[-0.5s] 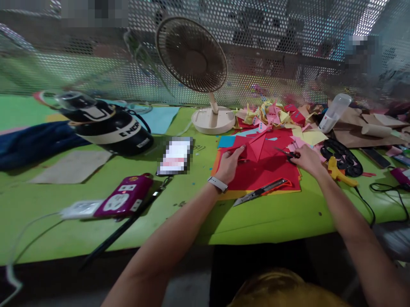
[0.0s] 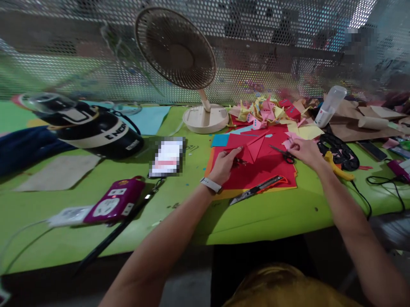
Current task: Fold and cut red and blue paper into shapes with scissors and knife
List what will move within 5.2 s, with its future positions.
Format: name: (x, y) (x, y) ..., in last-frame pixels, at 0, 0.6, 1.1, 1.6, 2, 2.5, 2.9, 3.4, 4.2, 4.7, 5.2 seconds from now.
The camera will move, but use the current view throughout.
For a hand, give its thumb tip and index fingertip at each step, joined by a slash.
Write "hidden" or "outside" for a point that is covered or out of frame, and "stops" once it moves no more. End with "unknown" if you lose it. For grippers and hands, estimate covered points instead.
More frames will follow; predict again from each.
folded red paper: (251, 148) (253, 156) (260, 161) stops
left hand: (245, 147)/(243, 152) (243, 148)/(242, 150) (255, 164)/(258, 162) (256, 164)/(259, 160) (253, 161)/(256, 161) (253, 161)/(257, 159) (252, 164)/(256, 163) (253, 171)/(256, 169) (255, 173)/(261, 166) stops
right hand: (287, 151)/(289, 150) (266, 165)/(260, 165) (267, 166)/(264, 166) (267, 163)/(264, 159) (265, 161)/(264, 162) (266, 163)/(264, 161) (265, 161)/(265, 158) stops

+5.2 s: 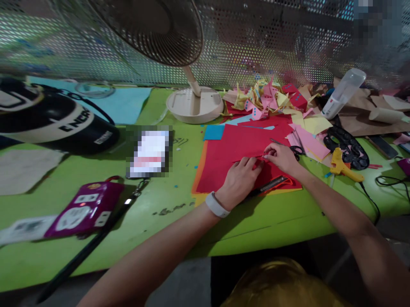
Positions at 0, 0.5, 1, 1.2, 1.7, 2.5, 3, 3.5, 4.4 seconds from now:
left hand: (255, 171)/(262, 164) (255, 172)/(260, 165) (257, 171)/(258, 169) (256, 171)/(258, 168) (257, 171)/(258, 166) (258, 169)/(260, 166) (258, 170)/(260, 166) (257, 170)/(260, 165) (273, 165)/(257, 170)
right hand: (264, 157)/(264, 154) (266, 156)/(266, 153) (266, 161)/(270, 160) (267, 161)/(271, 161) (266, 161)/(269, 159) (271, 158)/(273, 157) (268, 163)/(271, 162) (271, 161)/(277, 160) (269, 161)/(276, 163)

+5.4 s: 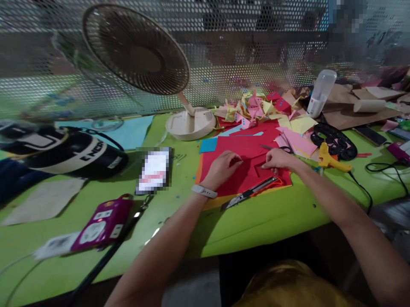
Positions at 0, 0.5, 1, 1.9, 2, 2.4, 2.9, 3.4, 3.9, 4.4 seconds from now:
left hand: (243, 161)/(241, 163) (244, 162)/(243, 165) (245, 162)/(243, 165) (242, 172)/(245, 171) (242, 172)/(244, 172) (241, 172)/(245, 169) (242, 171)/(246, 168) (249, 175)/(249, 174) (252, 182)/(252, 177) (252, 180)/(252, 174)
right hand: (261, 170)/(270, 167) (261, 165)/(260, 156) (263, 166)/(254, 160) (255, 169)/(256, 168) (255, 169)/(256, 167) (254, 168)/(256, 167) (255, 168)/(258, 168) (257, 165)/(259, 167) (261, 162)/(263, 160) (262, 165)/(264, 162)

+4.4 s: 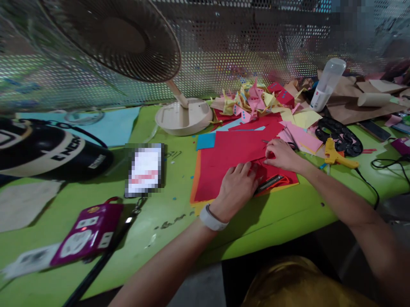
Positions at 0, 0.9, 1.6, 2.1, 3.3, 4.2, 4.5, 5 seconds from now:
folded red paper: (258, 161) (258, 160) (257, 161) (258, 160) (259, 162) (254, 164) (257, 152) (255, 149)
left hand: (256, 178)/(255, 171) (258, 178)/(254, 173) (265, 180)/(254, 173) (265, 181)/(254, 173) (266, 170)/(251, 179) (249, 167)/(237, 178) (251, 148)/(249, 152) (249, 151)/(250, 151)
right hand: (265, 162)/(267, 158) (262, 162)/(268, 165) (262, 166)/(269, 167) (263, 167)/(269, 168) (262, 167)/(268, 167) (263, 162)/(270, 163) (270, 152)/(268, 148) (265, 146)/(261, 147)

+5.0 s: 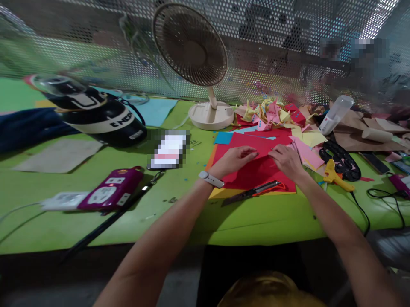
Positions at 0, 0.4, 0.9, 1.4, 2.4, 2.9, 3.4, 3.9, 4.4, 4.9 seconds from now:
left hand: (258, 155)/(258, 156) (259, 157)/(257, 159) (258, 163)/(256, 159) (256, 157)/(256, 155) (263, 161)/(261, 157) (263, 159)/(263, 155) (262, 160)/(259, 155) (264, 159)/(261, 154) (265, 159)/(261, 153) (267, 161)/(262, 154)
right hand: (272, 155)/(268, 155) (275, 154)/(265, 148) (271, 159)/(262, 158) (268, 159)/(262, 159) (267, 156)/(264, 155) (268, 153)/(267, 153) (267, 159)/(267, 157) (267, 153)/(267, 153) (269, 151)/(268, 152) (269, 150)/(269, 143)

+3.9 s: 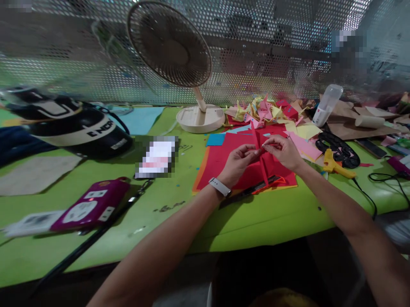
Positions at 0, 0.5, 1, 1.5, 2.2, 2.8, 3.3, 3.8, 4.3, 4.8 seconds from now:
right hand: (263, 146)/(263, 147) (264, 144)/(263, 145) (265, 143)/(264, 136) (262, 147)/(261, 137) (264, 146)/(262, 139) (257, 150)/(260, 151) (261, 145)/(262, 151) (262, 145)/(265, 148) (259, 147)/(264, 152) (266, 141)/(268, 147)

